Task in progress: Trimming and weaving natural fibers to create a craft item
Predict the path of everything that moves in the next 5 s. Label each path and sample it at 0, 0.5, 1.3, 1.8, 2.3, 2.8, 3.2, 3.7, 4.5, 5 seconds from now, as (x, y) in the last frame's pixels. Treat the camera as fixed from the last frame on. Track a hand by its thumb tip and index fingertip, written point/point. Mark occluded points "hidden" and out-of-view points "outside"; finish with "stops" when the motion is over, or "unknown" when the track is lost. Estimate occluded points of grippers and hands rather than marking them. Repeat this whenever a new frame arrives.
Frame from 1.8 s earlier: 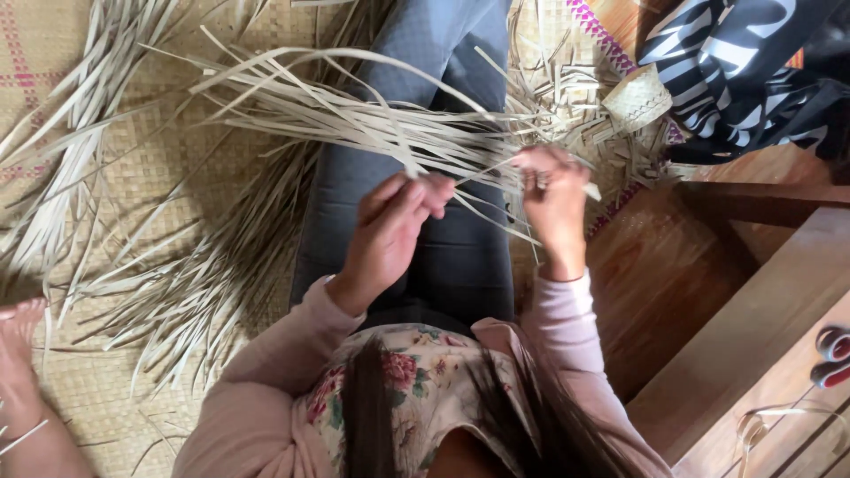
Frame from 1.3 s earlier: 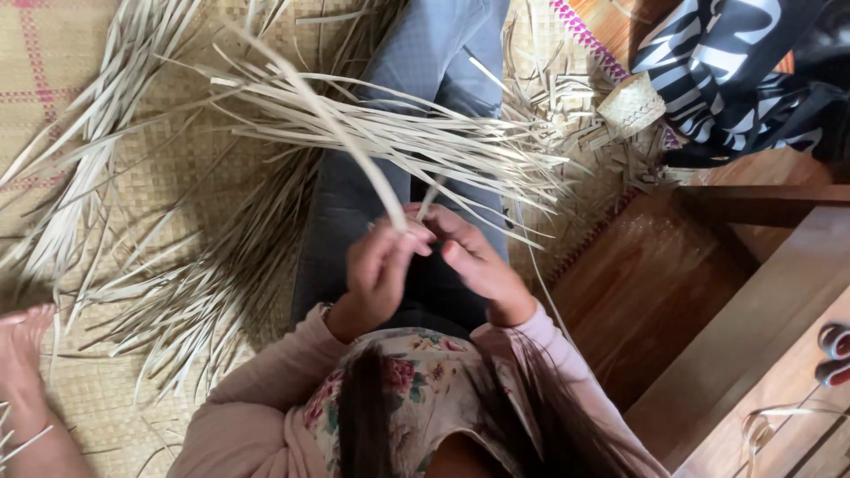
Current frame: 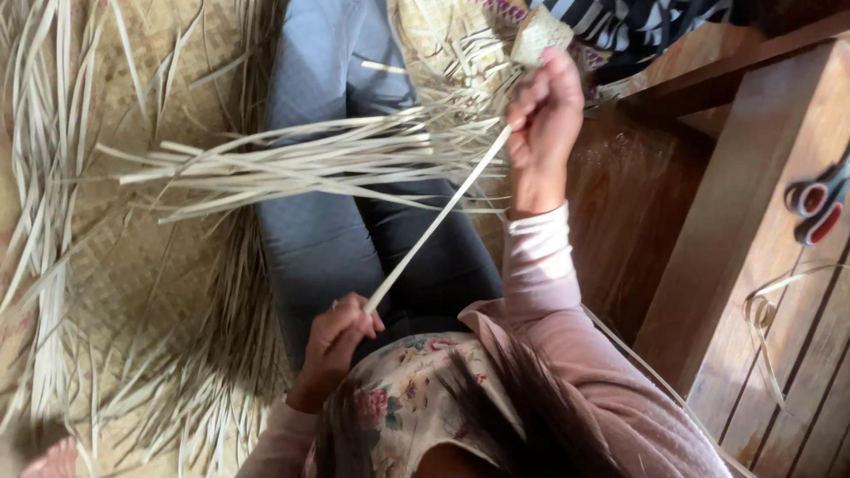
small bunch of pale fiber strips: (432, 228) (352, 223) (121, 308) (334, 207) (304, 202) (293, 214) (352, 211) (373, 238) (326, 219) (352, 219)
left hand: (365, 320)/(366, 338) (343, 254)/(366, 268) (181, 308)/(199, 293) (363, 236)/(380, 213) (320, 196)/(343, 218) (301, 210)/(329, 190) (382, 232)/(376, 221) (382, 252)/(387, 261) (332, 224)/(355, 233) (361, 241)/(370, 242)
right hand: (555, 58)/(539, 59) (377, 238)/(348, 225) (383, 205)/(389, 196) (376, 223)/(377, 226) (367, 288)/(366, 290) (492, 151)/(493, 165) (383, 215)/(381, 214) (409, 164)/(392, 167) (373, 217)/(356, 203) (358, 238)/(351, 233)

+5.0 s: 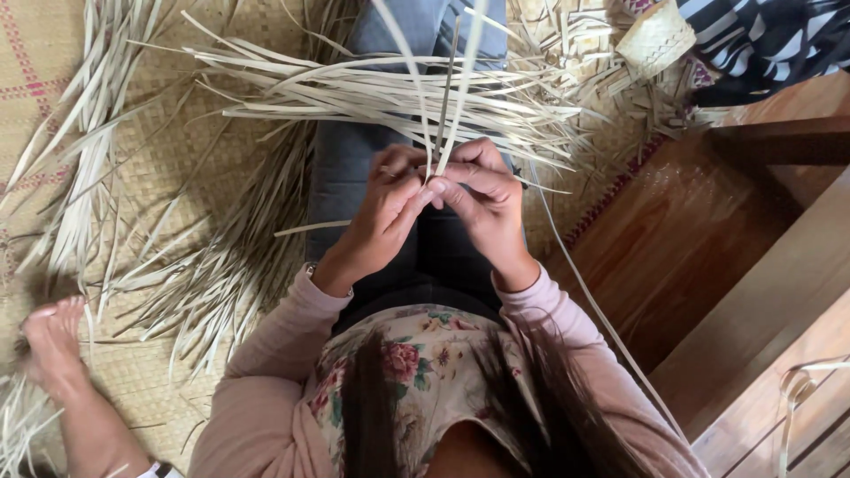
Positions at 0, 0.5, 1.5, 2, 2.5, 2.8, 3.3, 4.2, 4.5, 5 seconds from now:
small bunch of pale fiber strips: (434, 162) (461, 164) (443, 168) (405, 131) (265, 129) (274, 133) (380, 141) (428, 184) (422, 178) (430, 181)
left hand: (437, 188)/(443, 192) (441, 166)/(456, 175) (433, 180)/(437, 197) (224, 196)/(223, 179) (271, 156)/(286, 162) (290, 160)/(301, 162) (387, 169)/(406, 174) (411, 208)/(426, 219) (396, 209)/(410, 216) (393, 211)/(409, 214)
right hand: (432, 184)/(427, 177) (466, 157)/(461, 156) (436, 170)/(440, 180) (547, 100)/(538, 90) (487, 103)/(485, 88) (520, 92)/(520, 92) (482, 138)/(479, 148) (497, 137)/(489, 133) (570, 110)/(566, 100) (622, 91)/(622, 71)

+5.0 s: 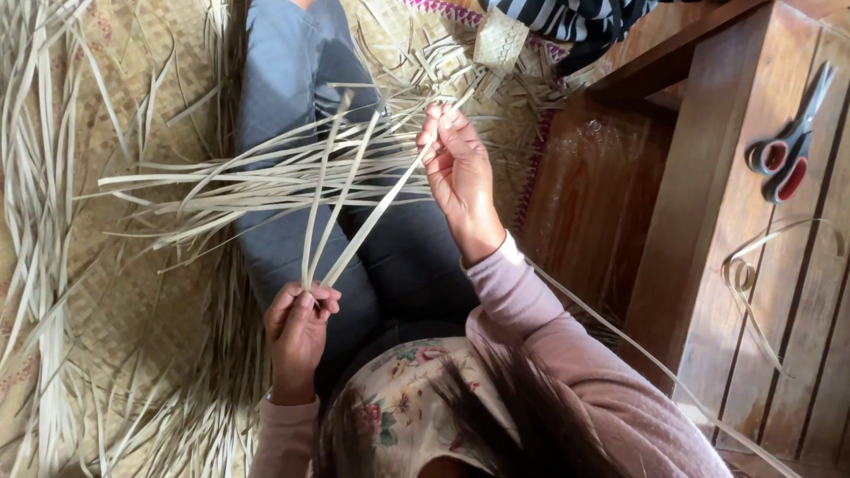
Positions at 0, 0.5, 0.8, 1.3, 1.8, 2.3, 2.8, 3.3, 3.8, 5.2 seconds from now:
small bunch of pale fiber strips: (325, 259) (244, 238) (299, 209) (338, 214) (331, 206) (334, 198) (335, 207) (305, 245) (321, 254) (295, 240)
left hand: (307, 298)/(322, 294) (252, 263)/(253, 249) (295, 235)/(307, 229) (326, 236)/(341, 239) (325, 222)/(338, 229) (329, 216)/(338, 218) (301, 242)/(310, 245) (294, 280)/(290, 255) (314, 278)/(320, 281) (307, 249)/(313, 253)
right hand: (448, 122)/(441, 108) (435, 119)/(448, 107) (383, 159)/(376, 161) (346, 219)/(351, 215) (338, 204)/(343, 206) (339, 210)/(337, 204) (363, 170)/(359, 166) (295, 262)/(298, 266) (319, 226)/(316, 225) (353, 256)/(343, 257)

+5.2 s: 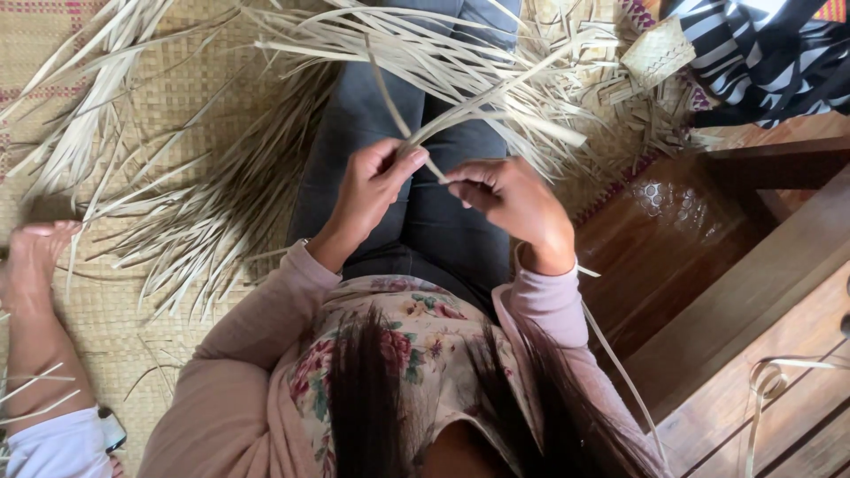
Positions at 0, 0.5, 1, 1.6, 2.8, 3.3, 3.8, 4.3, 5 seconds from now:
small bunch of pale fiber strips: (414, 139) (383, 129) (384, 116) (351, 100) (380, 109) (393, 115) (460, 138) (468, 139) (407, 133)
left hand: (421, 155)/(420, 162) (388, 136)/(412, 158) (384, 118)/(404, 139) (356, 102)/(379, 121) (382, 129)/(378, 128) (383, 134)/(379, 146) (453, 145)/(437, 144) (475, 153)/(452, 154) (425, 142)/(418, 157)
right hand: (460, 189)/(448, 184) (472, 162)/(461, 164) (378, 249)/(386, 225) (384, 227)/(385, 230) (520, 141)/(516, 134) (511, 134)/(511, 136) (491, 149)/(489, 151) (500, 146)/(504, 146) (408, 199)/(414, 200)

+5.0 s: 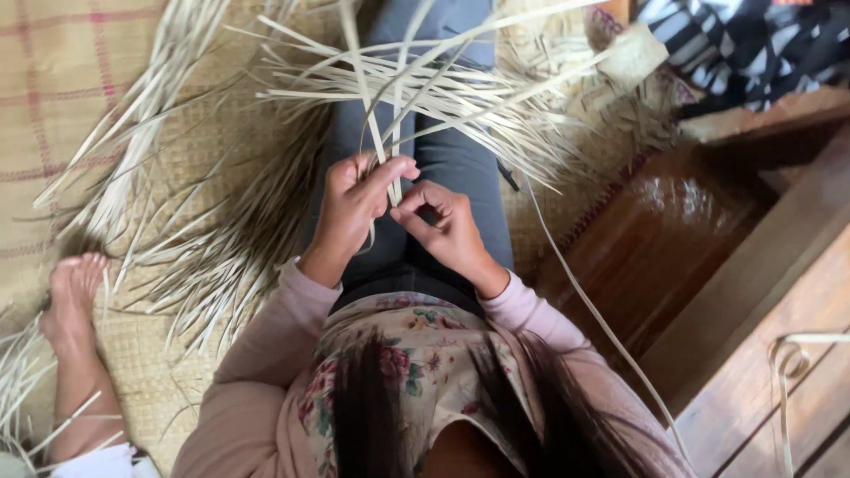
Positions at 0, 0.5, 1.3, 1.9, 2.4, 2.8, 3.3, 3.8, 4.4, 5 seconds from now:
small bunch of pale fiber strips: (388, 157) (291, 113) (339, 168) (315, 121) (335, 126) (344, 129) (329, 128) (344, 132) (386, 160) (401, 169)
large bundle of pale fiber strips: (425, 90) (425, 90) (425, 90) (425, 90) (466, 96) (466, 88) stops
folded pale fiber strip: hidden (352, 173) (409, 199) (433, 223) stops
left hand: (403, 162)/(399, 177) (298, 122)/(320, 118) (355, 173)/(367, 167) (327, 132)/(343, 137) (345, 137)/(359, 145) (354, 145)/(365, 152) (336, 140)/(353, 150) (351, 149)/(365, 161) (406, 165)/(410, 169) (407, 187)/(419, 169)
right hand: (396, 216)/(402, 216) (389, 199)/(388, 186) (455, 219)/(453, 227) (499, 173)/(500, 150) (501, 97)/(502, 88) (425, 138)/(425, 126) (544, 120)/(541, 101) (544, 109)/(545, 101) (434, 220)/(434, 223) (464, 198)/(472, 190)

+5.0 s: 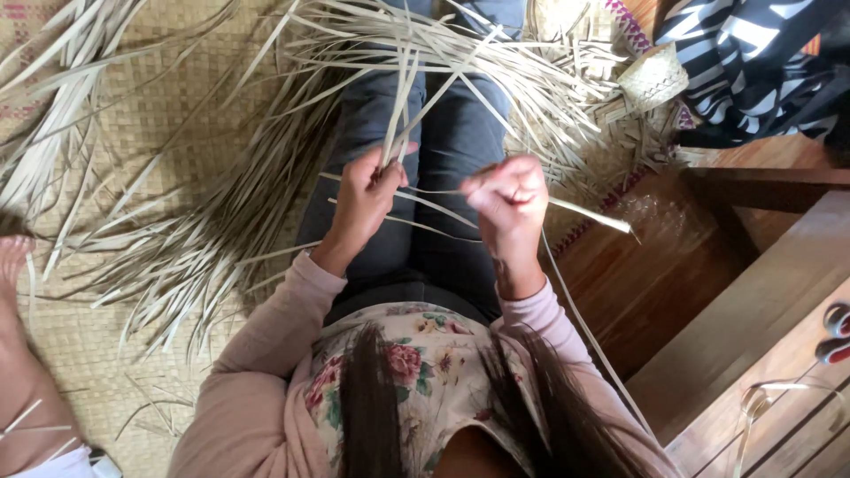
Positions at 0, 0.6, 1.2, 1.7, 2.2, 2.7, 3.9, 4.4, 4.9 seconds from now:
small bunch of pale fiber strips: (392, 149) (411, 182) (436, 172) (422, 183) (373, 155) (442, 202) (378, 209) (300, 127) (398, 159)
folded pale fiber strip: (418, 212) (418, 212) (418, 212) (418, 212) (405, 194) hidden (471, 220) stops
single pale fiber strip: hidden hidden hidden hidden hidden hidden hidden (569, 135) (446, 159)
left hand: (397, 170)/(412, 151) (387, 198)/(389, 192) (387, 202)/(382, 195) (407, 200)/(401, 196) (378, 168)/(370, 171) (436, 223)/(424, 220) (384, 248)/(374, 196) (323, 131)/(360, 133) (455, 212)/(442, 130)
right hand: (466, 196)/(476, 188) (473, 148)/(467, 143) (512, 147)/(507, 137) (462, 193)/(460, 170) (435, 219)/(440, 213) (462, 192)/(458, 185) (530, 145)/(531, 133) (583, 107)/(579, 93) (442, 170)/(428, 166)

